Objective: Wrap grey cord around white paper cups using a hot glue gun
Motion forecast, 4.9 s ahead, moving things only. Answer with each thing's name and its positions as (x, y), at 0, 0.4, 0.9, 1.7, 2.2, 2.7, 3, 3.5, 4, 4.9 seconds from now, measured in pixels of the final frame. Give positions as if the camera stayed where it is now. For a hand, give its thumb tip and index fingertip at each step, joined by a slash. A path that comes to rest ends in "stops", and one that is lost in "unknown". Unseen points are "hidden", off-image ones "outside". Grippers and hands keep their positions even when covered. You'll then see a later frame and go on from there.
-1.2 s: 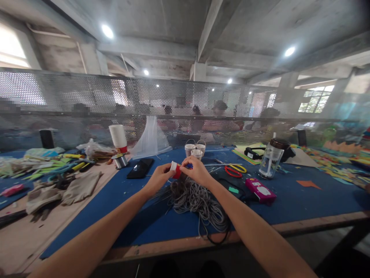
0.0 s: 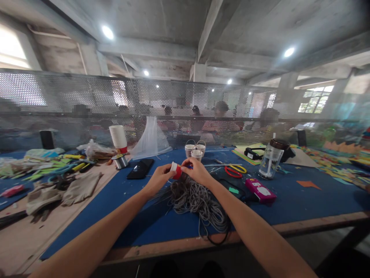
left hand: (176, 172)/(181, 169) (176, 173)/(181, 170) (175, 172)/(181, 169) (175, 171)/(180, 170) (175, 172)/(181, 169) (178, 173)/(180, 172) (178, 173)/(180, 173) (179, 173)/(181, 174) (180, 175)/(182, 173) (174, 166)/(176, 163)
right hand: (182, 168)/(182, 166) (183, 165)/(183, 165) (182, 168)/(182, 165) (182, 169)/(182, 164) (184, 168)/(182, 167) (184, 170)/(184, 170) (184, 170)/(184, 171) (185, 170)/(185, 170) (185, 168)/(185, 167) (179, 171)/(181, 158)

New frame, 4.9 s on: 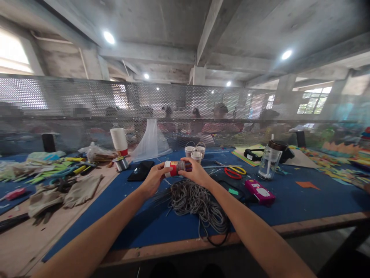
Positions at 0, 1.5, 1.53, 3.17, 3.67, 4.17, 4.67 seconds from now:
right hand: (179, 173)/(180, 160) (179, 175)/(181, 160) (179, 174)/(181, 160) (183, 165)/(181, 162) (191, 157)/(188, 160) (184, 163)/(184, 163) (184, 166)/(184, 165)

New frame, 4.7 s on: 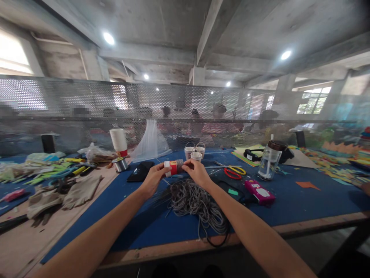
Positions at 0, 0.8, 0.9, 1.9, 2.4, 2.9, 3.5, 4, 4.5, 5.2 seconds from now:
red and white paper cup partly wrapped in cord: (175, 168) (175, 167) (175, 168) (174, 167) (172, 164) (171, 165) (169, 164) (167, 164) (172, 164) (171, 165)

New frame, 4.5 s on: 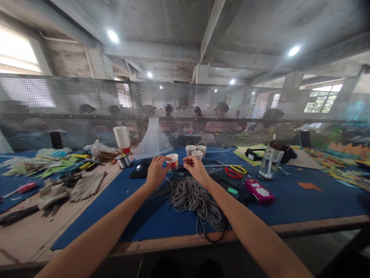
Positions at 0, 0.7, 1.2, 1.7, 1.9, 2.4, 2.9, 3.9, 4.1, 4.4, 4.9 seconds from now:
left hand: (170, 164)/(173, 161) (179, 168)/(178, 168) (178, 169)/(176, 168) (177, 169)/(175, 170) (176, 169)/(174, 170) (178, 169)/(179, 169) (180, 171)/(179, 170) (178, 169)/(178, 169) (180, 170)/(179, 169) (179, 170)/(178, 172) (177, 169)/(178, 174)
right hand: (185, 165)/(184, 161) (180, 167)/(179, 163) (180, 168)/(178, 165) (180, 169)/(176, 166) (180, 170)/(176, 166) (179, 167)/(178, 165) (179, 168)/(178, 166) (179, 168)/(178, 166) (180, 169)/(178, 166) (180, 171)/(177, 167) (183, 165)/(181, 164)

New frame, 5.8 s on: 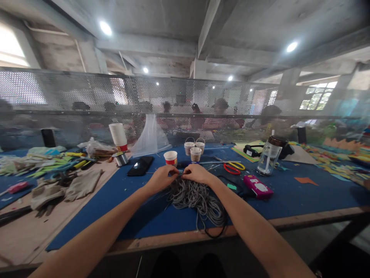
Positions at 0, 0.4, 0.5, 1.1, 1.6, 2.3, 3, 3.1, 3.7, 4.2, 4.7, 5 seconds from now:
left hand: (177, 175)/(180, 175) (176, 178)/(178, 178) (176, 178)/(177, 178) (172, 178)/(174, 179) (177, 167)/(176, 168) (178, 167)/(175, 164) (176, 164)/(176, 168) (171, 160)/(172, 164) (162, 144)/(164, 142) (158, 148)/(160, 150) (155, 157)/(154, 161) (164, 163)/(164, 156)
right hand: (182, 177)/(184, 178) (184, 175)/(185, 176) (185, 176)/(185, 177) (183, 175)/(184, 176) (182, 167)/(181, 168) (182, 158)/(182, 163) (185, 155)/(185, 158) (184, 156)/(186, 162) (184, 154)/(179, 159) (193, 148)/(193, 158) (222, 132)/(214, 143) (189, 147)/(187, 156)

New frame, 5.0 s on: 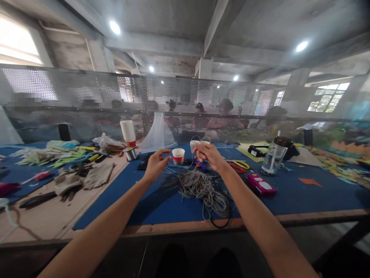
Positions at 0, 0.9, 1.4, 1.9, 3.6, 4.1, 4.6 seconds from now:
tangled bundle of grey cord: (203, 190) (202, 191) (199, 182) (196, 179) (204, 181) (203, 178) (190, 184)
left hand: (172, 158)/(172, 152) (175, 157)/(176, 160) (188, 174)/(185, 176) (179, 169)/(182, 169) (176, 162)/(178, 165) (170, 158)/(171, 161) (167, 156)/(173, 154)
right hand: (197, 144)/(195, 153) (198, 179)/(197, 175) (204, 159)/(203, 157) (204, 172)/(201, 172) (227, 153)/(219, 161) (234, 155)/(228, 162) (183, 184)/(185, 180)

